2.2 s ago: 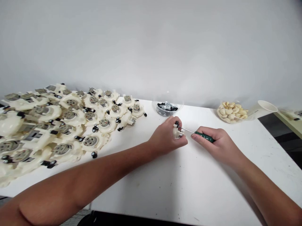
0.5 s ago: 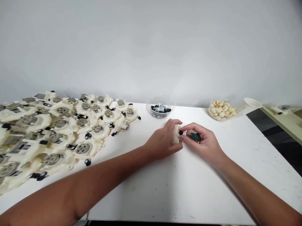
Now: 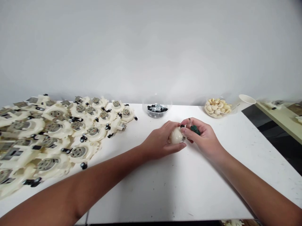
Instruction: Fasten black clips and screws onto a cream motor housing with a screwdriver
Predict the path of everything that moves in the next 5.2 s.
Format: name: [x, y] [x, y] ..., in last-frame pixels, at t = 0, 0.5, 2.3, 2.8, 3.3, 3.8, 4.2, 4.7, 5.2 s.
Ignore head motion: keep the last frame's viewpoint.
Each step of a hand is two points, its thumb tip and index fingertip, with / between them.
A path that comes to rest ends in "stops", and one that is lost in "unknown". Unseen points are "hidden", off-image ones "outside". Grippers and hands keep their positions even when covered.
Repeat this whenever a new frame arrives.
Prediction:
green-handled screwdriver: [193, 128] [193, 125] [182, 126] [181, 127] [181, 129] [181, 129] [181, 130] [182, 131] [182, 126]
cream motor housing with black clip: [176, 136] [168, 126] [165, 125] [166, 126] [167, 127] [167, 126] [167, 126] [169, 128] [166, 126]
left hand: [185, 147]/[183, 130] [179, 127]/[175, 123] [172, 126]/[171, 122] [173, 125]/[172, 122] [174, 127]/[173, 123] [173, 126]/[173, 123] [173, 126]/[173, 123] [174, 129]/[174, 125] [172, 127]/[172, 122]
right hand: [182, 129]/[181, 126] [183, 126]/[188, 130] [181, 128]/[178, 127] [182, 128]/[176, 130] [182, 126]/[180, 138] [182, 125]/[181, 139] [182, 125]/[180, 140] [183, 126]/[182, 141] [183, 125]/[183, 127]

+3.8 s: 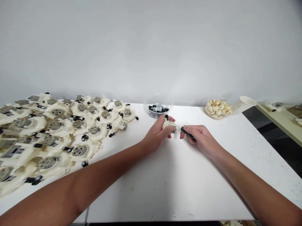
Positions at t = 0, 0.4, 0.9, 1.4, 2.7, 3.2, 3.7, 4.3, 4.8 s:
green-handled screwdriver: [183, 129] [183, 130] [183, 131] [184, 127] [186, 126] [188, 124] [187, 126] [186, 130] [185, 129]
left hand: [174, 126]/[174, 123] [174, 126]/[174, 123] [176, 130]/[176, 125] [173, 127]/[173, 122] [175, 128]/[175, 121] [175, 132]/[172, 127] [175, 135]/[178, 126] [172, 138]/[179, 134] [174, 134]/[177, 129]
right hand: [184, 126]/[182, 140] [184, 126]/[181, 140] [184, 126]/[183, 141] [185, 126]/[184, 128] [185, 128]/[184, 128] [188, 127]/[187, 123] [188, 129]/[187, 126] [185, 133]/[183, 130] [186, 132]/[183, 129]

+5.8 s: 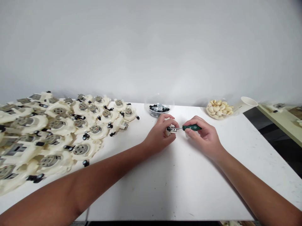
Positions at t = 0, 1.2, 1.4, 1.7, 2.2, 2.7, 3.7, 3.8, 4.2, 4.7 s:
green-handled screwdriver: [185, 127] [182, 131] [179, 133] [187, 122] [184, 137] [189, 131] [185, 128] stops
cream motor housing with black clip: [170, 130] [171, 131] [171, 131] [171, 130] [174, 138] [175, 135] [167, 127] stops
left hand: [173, 135]/[178, 130] [176, 137]/[179, 135] [178, 135]/[178, 133] [174, 136]/[179, 131] [179, 147]/[183, 129] [183, 143]/[182, 129] [171, 129]/[175, 124] [171, 130]/[175, 124] [172, 129]/[176, 125] [174, 128]/[175, 125]
right hand: [187, 129]/[184, 128] [183, 134]/[180, 132] [181, 136]/[179, 134] [189, 127]/[186, 124] [179, 143]/[178, 138] [182, 135]/[181, 132] [184, 131]/[180, 126] [185, 131]/[184, 126] [185, 131]/[185, 127] [185, 130]/[186, 128]

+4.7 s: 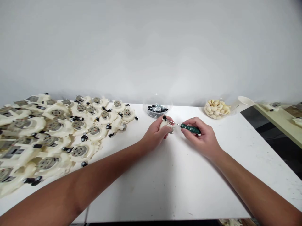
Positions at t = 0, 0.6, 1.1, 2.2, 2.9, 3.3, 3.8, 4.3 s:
green-handled screwdriver: [184, 126] [185, 123] [184, 124] [181, 124] [203, 112] [205, 109] [187, 117] [188, 116]
cream motor housing with black clip: [166, 126] [165, 126] [166, 127] [167, 126] [170, 130] [168, 129] [166, 127] [173, 125]
left hand: [172, 128]/[173, 125] [171, 128]/[173, 125] [172, 128]/[172, 126] [172, 128]/[172, 119] [168, 123]/[174, 126] [167, 121]/[173, 125] [164, 120]/[172, 124] [175, 125]/[170, 123]
right hand: [183, 130]/[184, 128] [186, 127]/[184, 122] [184, 128]/[183, 124] [181, 128]/[180, 129] [200, 111]/[195, 123] [205, 109]/[200, 121] [187, 121]/[183, 127] [191, 120]/[189, 117]

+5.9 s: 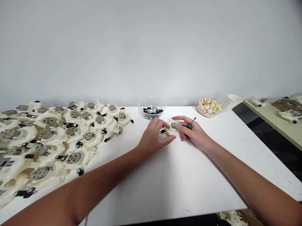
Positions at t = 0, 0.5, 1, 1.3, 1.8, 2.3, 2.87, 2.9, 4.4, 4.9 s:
green-handled screwdriver: [191, 124] [188, 120] [184, 118] [181, 117] [185, 117] [187, 125] [187, 122] [186, 122] [186, 121] [183, 121]
left hand: [174, 136]/[169, 130] [172, 132]/[170, 123] [172, 132]/[170, 127] [172, 132]/[168, 126] [172, 133]/[170, 127] [172, 134]/[169, 126] [170, 133]/[174, 127] [171, 133]/[174, 127] [173, 134]/[175, 129] [169, 132]/[168, 121]
right hand: [178, 127]/[174, 121] [183, 129]/[185, 124] unknown

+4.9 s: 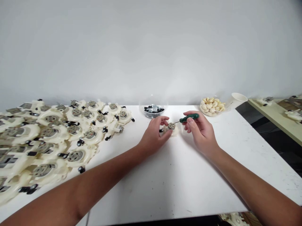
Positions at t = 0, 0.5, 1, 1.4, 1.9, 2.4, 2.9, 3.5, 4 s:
green-handled screwdriver: [184, 120] [184, 119] [186, 120] [186, 120] [185, 119] [188, 118] [188, 120] [195, 120] [187, 125]
left hand: [170, 131]/[169, 120] [170, 132]/[171, 124] [172, 133]/[175, 128] [172, 133]/[174, 128] [172, 133]/[174, 127] [172, 134]/[174, 128] [172, 134]/[175, 127] [177, 136]/[175, 129] [172, 136]/[175, 129]
right hand: [189, 119]/[184, 116] [190, 120]/[185, 116] [190, 119]/[187, 116] [190, 119]/[188, 115] [189, 119]/[187, 115] [192, 118]/[189, 115] [191, 118]/[189, 116] [200, 115]/[195, 117] [190, 122]/[187, 121]

